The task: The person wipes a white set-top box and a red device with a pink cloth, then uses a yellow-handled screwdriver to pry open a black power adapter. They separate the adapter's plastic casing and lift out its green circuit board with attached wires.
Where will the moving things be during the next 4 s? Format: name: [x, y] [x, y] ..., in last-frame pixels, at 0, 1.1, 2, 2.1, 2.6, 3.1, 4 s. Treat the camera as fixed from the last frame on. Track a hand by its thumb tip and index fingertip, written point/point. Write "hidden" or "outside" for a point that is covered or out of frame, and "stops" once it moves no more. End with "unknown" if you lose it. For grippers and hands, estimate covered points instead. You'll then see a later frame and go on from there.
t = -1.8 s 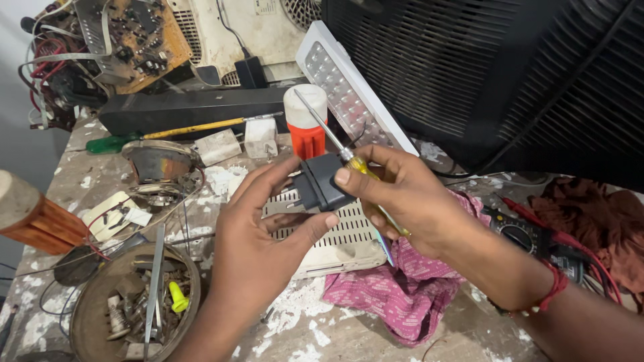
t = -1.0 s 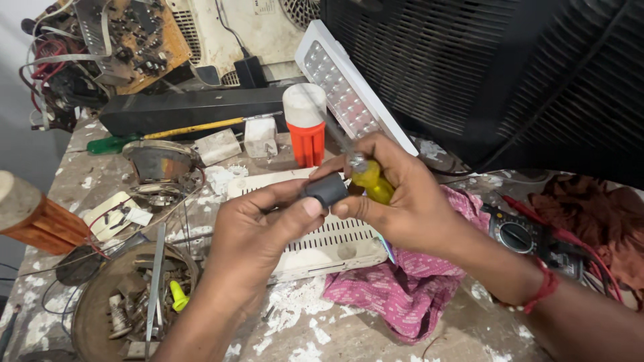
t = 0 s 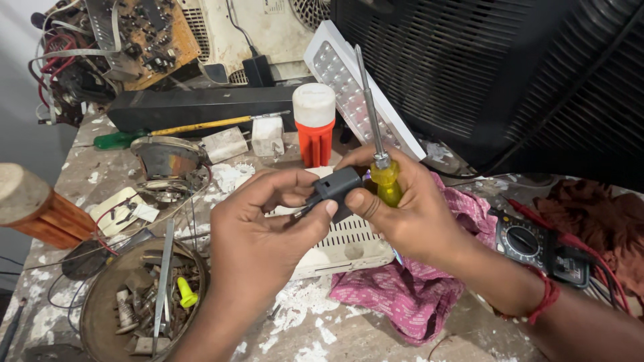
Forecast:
yellow-handled screwdriver: [381, 163] [379, 161] [377, 185] [376, 186] [370, 189] [376, 186] [370, 209]
black power adapter casing: [339, 190] [337, 187] [275, 178] [280, 181] [264, 179] [272, 181] [265, 191]
black adapter cover with plug pins: hidden hidden hidden hidden hidden [263, 165] [279, 180]
left hand: [327, 208]/[318, 179] [331, 205]/[316, 177] [257, 197]/[269, 156] [257, 199]/[275, 156] [273, 189]/[246, 158] [271, 180]/[227, 160] [284, 208]/[266, 153]
right hand: [346, 196]/[346, 167] [346, 189]/[344, 162] [391, 201]/[376, 173] [394, 203]/[375, 175] [384, 203]/[371, 180] [392, 204]/[375, 173] [381, 221]/[356, 196]

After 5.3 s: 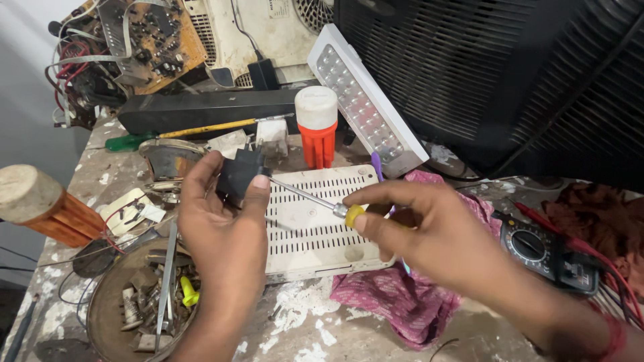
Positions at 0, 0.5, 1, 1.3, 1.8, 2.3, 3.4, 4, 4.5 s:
yellow-handled screwdriver: [346, 212] [353, 201] [347, 206] [346, 204] [350, 220] [376, 246] [416, 207] [387, 210] [387, 198]
black power adapter casing: [238, 177] [241, 176] [241, 174] [241, 173] [242, 176] [278, 180] [272, 171] [335, 211] [342, 205]
black adapter cover with plug pins: [252, 161] [249, 159] [251, 157] [251, 157] [253, 161] [292, 165] [289, 159] [347, 185] [357, 180]
left hand: [262, 179]/[221, 155] [253, 177]/[228, 156] [259, 176]/[227, 156] [258, 173]/[226, 156] [264, 176]/[225, 158] [300, 194]/[258, 173] [291, 185]/[249, 172] [361, 236]/[327, 160] [374, 228]/[329, 157]
right hand: [361, 227]/[349, 210] [361, 219]/[354, 193] [358, 223]/[351, 200] [356, 221]/[350, 198] [351, 244]/[335, 202] [344, 230]/[328, 234] [364, 188]/[372, 198] [349, 195]/[349, 216] [363, 178]/[345, 184]

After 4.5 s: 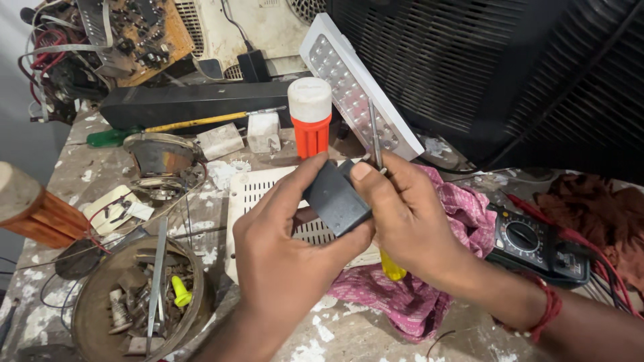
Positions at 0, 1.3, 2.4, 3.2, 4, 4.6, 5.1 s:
yellow-handled screwdriver: [383, 191] [403, 191] hidden [386, 226] stops
black power adapter casing: [337, 199] [323, 194] [305, 177] [338, 194] [350, 209] [337, 196] [299, 214]
black adapter cover with plug pins: [352, 173] [346, 181] [323, 168] hidden [383, 206] [369, 191] [328, 185]
left hand: [370, 222]/[323, 150] [346, 227]/[331, 159] [295, 188]/[312, 159] [369, 240]/[320, 166] [306, 219]/[305, 214] [331, 222]/[309, 143] [335, 241]/[285, 183]
right hand: [359, 172]/[340, 177] [419, 132]/[387, 173] [358, 172]/[364, 150] [363, 183]/[351, 180] [391, 199]/[391, 190] [360, 199]/[368, 178] [326, 155]/[330, 182]

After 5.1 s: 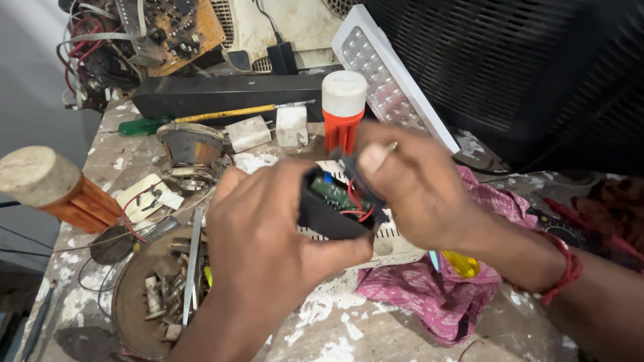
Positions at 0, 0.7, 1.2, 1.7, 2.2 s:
black power adapter casing: [332, 209] [287, 184] [284, 178] [275, 174] [277, 170]
black adapter cover with plug pins: [364, 181] [349, 146] [360, 127] [376, 111] [399, 77]
green circuit board with wires: [335, 194] [314, 159] [315, 151] [333, 152] [356, 136]
left hand: [367, 238]/[321, 177] [347, 199]/[277, 132] [337, 196]/[265, 116] [332, 193]/[261, 122] [327, 194]/[257, 116]
right hand: [368, 150]/[364, 178] [369, 114]/[332, 136] [375, 92]/[349, 121] [396, 75]/[360, 106] [428, 43]/[370, 68]

